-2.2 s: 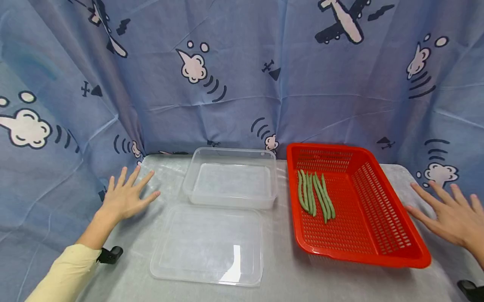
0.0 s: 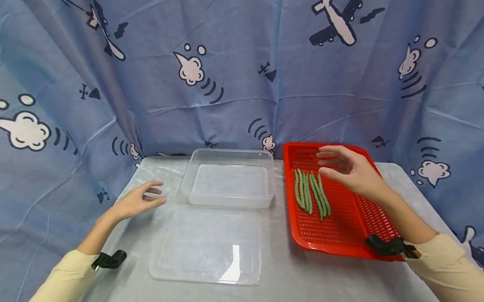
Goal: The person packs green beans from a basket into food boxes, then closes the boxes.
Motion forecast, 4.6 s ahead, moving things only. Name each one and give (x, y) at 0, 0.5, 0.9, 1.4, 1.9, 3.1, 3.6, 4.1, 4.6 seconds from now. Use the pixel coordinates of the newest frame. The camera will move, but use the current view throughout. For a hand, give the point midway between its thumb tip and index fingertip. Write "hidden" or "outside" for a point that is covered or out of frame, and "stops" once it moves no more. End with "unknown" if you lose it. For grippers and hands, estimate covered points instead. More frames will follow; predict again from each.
left hand: (174, 191) (180, 201) (182, 204) (184, 191) (197, 175) stops
right hand: (327, 161) (326, 154) (327, 159) (332, 163) (330, 166) (325, 176) stops

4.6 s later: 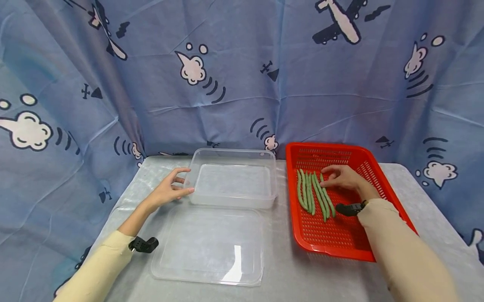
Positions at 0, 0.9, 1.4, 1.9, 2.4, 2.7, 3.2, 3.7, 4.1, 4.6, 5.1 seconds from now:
green bean: (328, 197) (330, 195) (326, 177) (318, 162) (292, 153) (269, 154) (246, 166) (242, 181) stops
right hand: (329, 179) (330, 178) (328, 162) (325, 144) (301, 136) (278, 138) (255, 150) (257, 152) (280, 140) (318, 156) (330, 169)

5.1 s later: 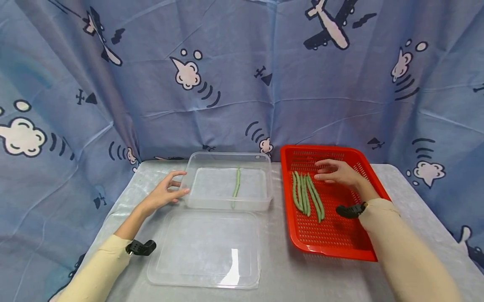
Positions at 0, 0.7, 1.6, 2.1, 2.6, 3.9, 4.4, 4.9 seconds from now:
green bean: (317, 195) (317, 195) (318, 195) (321, 192) (323, 179) (272, 154) (241, 165) (224, 175)
right hand: (323, 171) (318, 174) (316, 176) (320, 170) (327, 157) (276, 132) (248, 141) (231, 157)

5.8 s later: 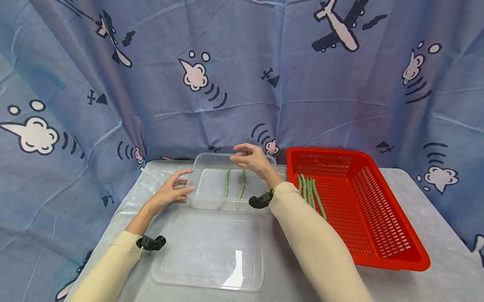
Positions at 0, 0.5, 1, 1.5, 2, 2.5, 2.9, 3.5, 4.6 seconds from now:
green bean: (318, 200) (318, 200) (318, 200) (318, 200) (318, 200) (320, 202) (321, 201) (326, 192) (306, 162)
right hand: (242, 154) (269, 146) (303, 148) (322, 170) (322, 182) (322, 184) (323, 181) (329, 169) (314, 139)

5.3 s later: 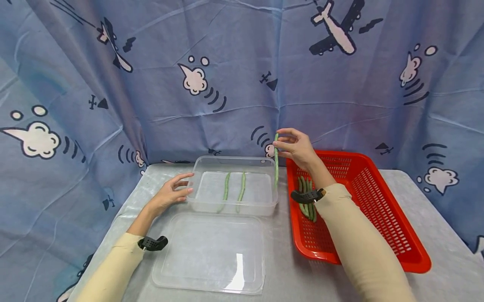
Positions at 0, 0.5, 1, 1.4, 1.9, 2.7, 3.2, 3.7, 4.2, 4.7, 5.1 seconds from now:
green bean: (276, 159) (252, 167) (236, 176) (237, 179) (235, 185) stops
right hand: (283, 138) (259, 144) (245, 158) (245, 162) (246, 159) (281, 142) (311, 147) (320, 171) (320, 179) (318, 185) (318, 186)

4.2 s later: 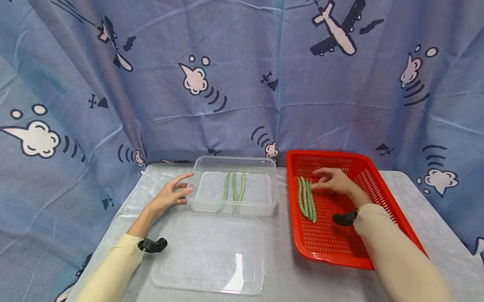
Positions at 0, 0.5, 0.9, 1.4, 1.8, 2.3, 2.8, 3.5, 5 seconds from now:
green bean: (312, 201) (312, 201) (313, 201) (313, 201) (313, 200) (313, 198) (319, 193) (318, 176) (252, 166)
right hand: (320, 181) (318, 186) (318, 187) (320, 188) (322, 186) (323, 181) (324, 171) (329, 155) (262, 145)

